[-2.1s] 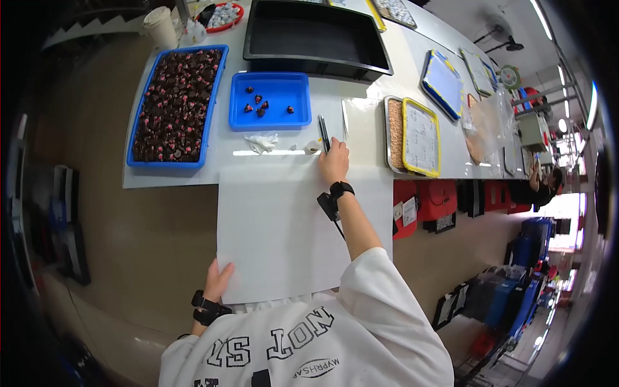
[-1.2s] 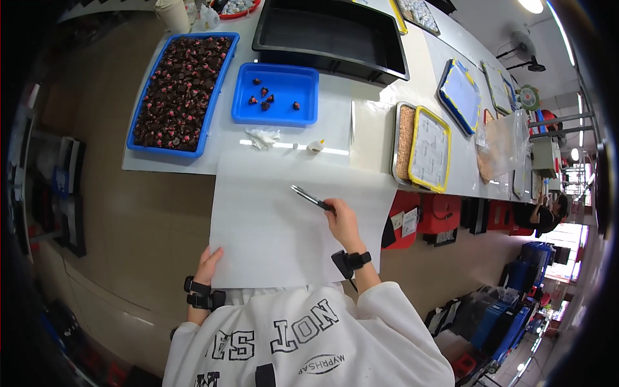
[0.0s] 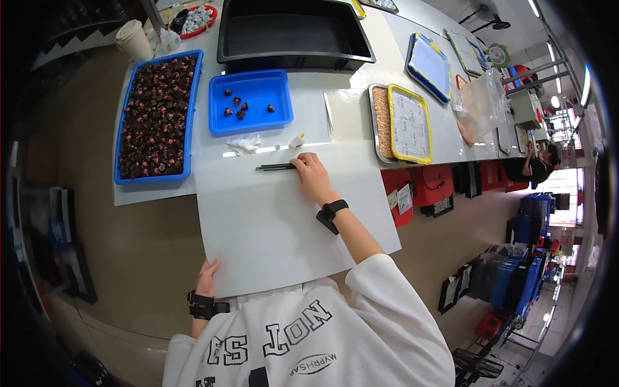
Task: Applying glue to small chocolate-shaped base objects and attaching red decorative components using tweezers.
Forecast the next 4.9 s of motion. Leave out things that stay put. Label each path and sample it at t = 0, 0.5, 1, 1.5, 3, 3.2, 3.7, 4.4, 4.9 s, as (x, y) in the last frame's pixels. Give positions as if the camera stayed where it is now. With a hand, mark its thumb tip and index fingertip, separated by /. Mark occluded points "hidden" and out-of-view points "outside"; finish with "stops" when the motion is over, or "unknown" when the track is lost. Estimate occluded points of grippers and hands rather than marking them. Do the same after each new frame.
large white translucent sheet: (290, 218) (292, 217) (293, 214) hidden (287, 196) (287, 194) (284, 189) (287, 183) (293, 187)
black utility knife: (279, 167) (287, 148) stops
small glue bottle with yellow tip: (297, 141) (297, 141) (302, 130) (296, 134) (360, 118) (347, 143) (190, 49) (154, 29) (152, 35)
metal tweezers: (329, 114) (329, 114) (329, 114) (329, 114) (342, 100) (328, 133) hidden hidden hidden
right hand: (303, 170)/(294, 163) (299, 140)/(307, 127) (296, 133)/(302, 131) (286, 137)/(289, 134) (348, 119)/(353, 119) (337, 145)/(341, 146) (210, 57)/(214, 52) (166, 28)/(173, 26) (166, 35)/(174, 33)

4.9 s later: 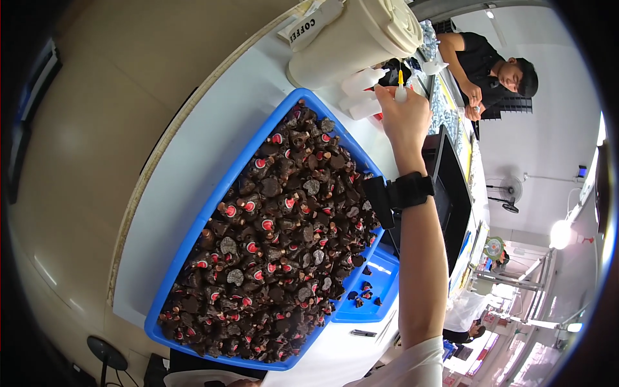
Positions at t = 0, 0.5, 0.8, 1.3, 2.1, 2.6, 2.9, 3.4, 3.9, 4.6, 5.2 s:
large white translucent sheet: (337, 355) (339, 355) (339, 355) (338, 354) (336, 354) (334, 354) (331, 360) (322, 343) (312, 335) (322, 342) (312, 340)
small glue bottle with yellow tip: (400, 93) (407, 95) (400, 95) (392, 88) (392, 96) (384, 90) (442, 126) (398, 374) (386, 352) (359, 305) (382, 302)
left hand: outside outside outside outside/(265, 386) outside outside/(259, 386) outside/(271, 383) (256, 374)/(258, 363) (245, 365)/(244, 353) (249, 366)/(249, 357) (244, 362)/(246, 356)
right hand: (379, 88)/(384, 94) (387, 86)/(388, 91) (379, 88)/(384, 93) (374, 85)/(385, 92) (371, 91)/(372, 99) (364, 87)/(369, 94) (417, 112)/(411, 119) (391, 367)/(394, 361) (384, 349)/(386, 344) (354, 307)/(366, 297) outside

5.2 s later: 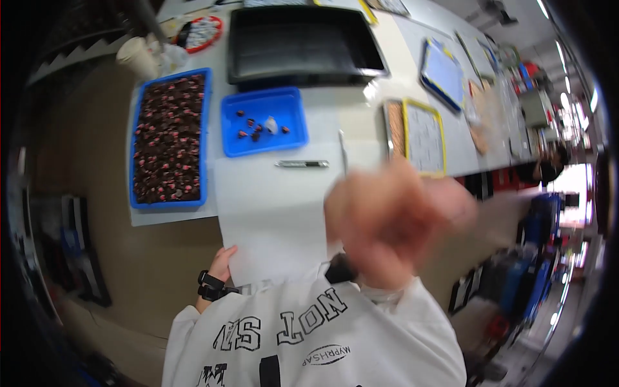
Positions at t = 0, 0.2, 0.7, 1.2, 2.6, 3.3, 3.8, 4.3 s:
large white translucent sheet: (295, 208) (310, 206) (304, 206) (303, 206) (333, 194) (354, 197) (359, 199) (353, 198)
crumpled white tissue: hidden hidden hidden hidden hidden hidden (269, 157) (256, 150)
empty yellow-rimmed tray with printed liner: (425, 137) (425, 137) (425, 137) (426, 142) (456, 149) stops
silver metal tray of beige pieces: (396, 131) (396, 131) (396, 131) (397, 140) (435, 148) stops
left hand: (235, 246)/(240, 243) (236, 243)/(241, 242) (234, 246)/(234, 236) (235, 249)/(232, 242) (240, 193)/(228, 177) (266, 166)/(261, 162) (266, 154)/(253, 154) (243, 155)/(238, 157)
right hand: (358, 255)/(363, 228) (437, 278)/(449, 258) (438, 196)/(432, 195) (411, 179)/(410, 175) (390, 221)/(385, 216) (404, 230)/(402, 222) stops

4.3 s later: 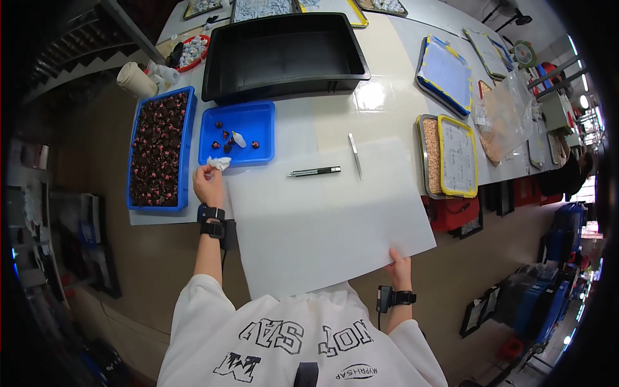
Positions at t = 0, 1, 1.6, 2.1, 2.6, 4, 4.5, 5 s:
large white translucent sheet: (329, 213) (333, 197) (326, 155) stops
small glue bottle with yellow tip: (239, 139) (239, 139) (239, 139) (239, 139) (239, 139) (359, 201) (377, 171) (340, 164)
small blue plastic tray: (237, 134) (234, 132) (235, 146) (247, 149) stops
left hand: (218, 168)/(213, 169) (211, 159)/(212, 160) (212, 170)/(214, 170) (226, 180)/(231, 189) (186, 232)/(190, 231) (260, 229)/(270, 206) (258, 226)/(266, 204) (265, 224)/(265, 202)
right hand: (393, 247)/(394, 241) (388, 241)/(392, 234) (376, 195)/(376, 191) unknown

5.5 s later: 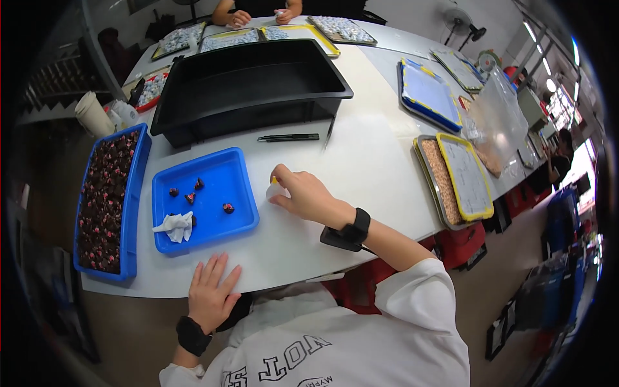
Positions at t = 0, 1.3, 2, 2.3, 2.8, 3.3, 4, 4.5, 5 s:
black utility knife: (289, 137) (289, 137) (341, 162) (340, 161) (337, 159) (341, 155) stops
metal tweezers: (330, 132) (355, 214) stops
empty yellow-rimmed tray with printed liner: (466, 177) (466, 177) (466, 177) (466, 177) (466, 177) (466, 177) (473, 181) (391, 103) (363, 107)
left hand: (238, 293)/(238, 268) (233, 298)/(230, 273) (224, 285)/(225, 267) (224, 285)/(227, 270) (219, 284)/(223, 268) (220, 284)/(223, 269) (217, 282)/(221, 272) stops
right hand: (274, 197)/(277, 180) (363, 239)/(367, 227) (348, 173)/(356, 173) (344, 170)/(352, 172) (337, 168)/(347, 171) (353, 170)/(365, 167) (510, 202)/(505, 199) (431, 114)/(423, 112) (479, 182)/(477, 179)

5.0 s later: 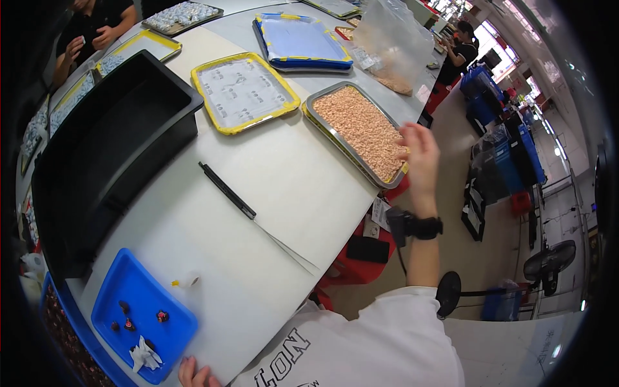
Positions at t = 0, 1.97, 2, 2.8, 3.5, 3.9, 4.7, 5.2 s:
silver metal tray of beige pieces: (360, 131) (276, 91) (274, 91) (258, 91) stops
handful of small beige pieces: hidden hidden hidden hidden (296, 81) (299, 153) (278, 181) hidden
right hand: (409, 128)/(404, 123) (341, 91)/(339, 93) (339, 91)/(336, 93) (254, 98)/(268, 81) (287, 74)/(290, 86) (286, 154)/(288, 161) (277, 176)/(275, 167) (266, 188)/(254, 175)

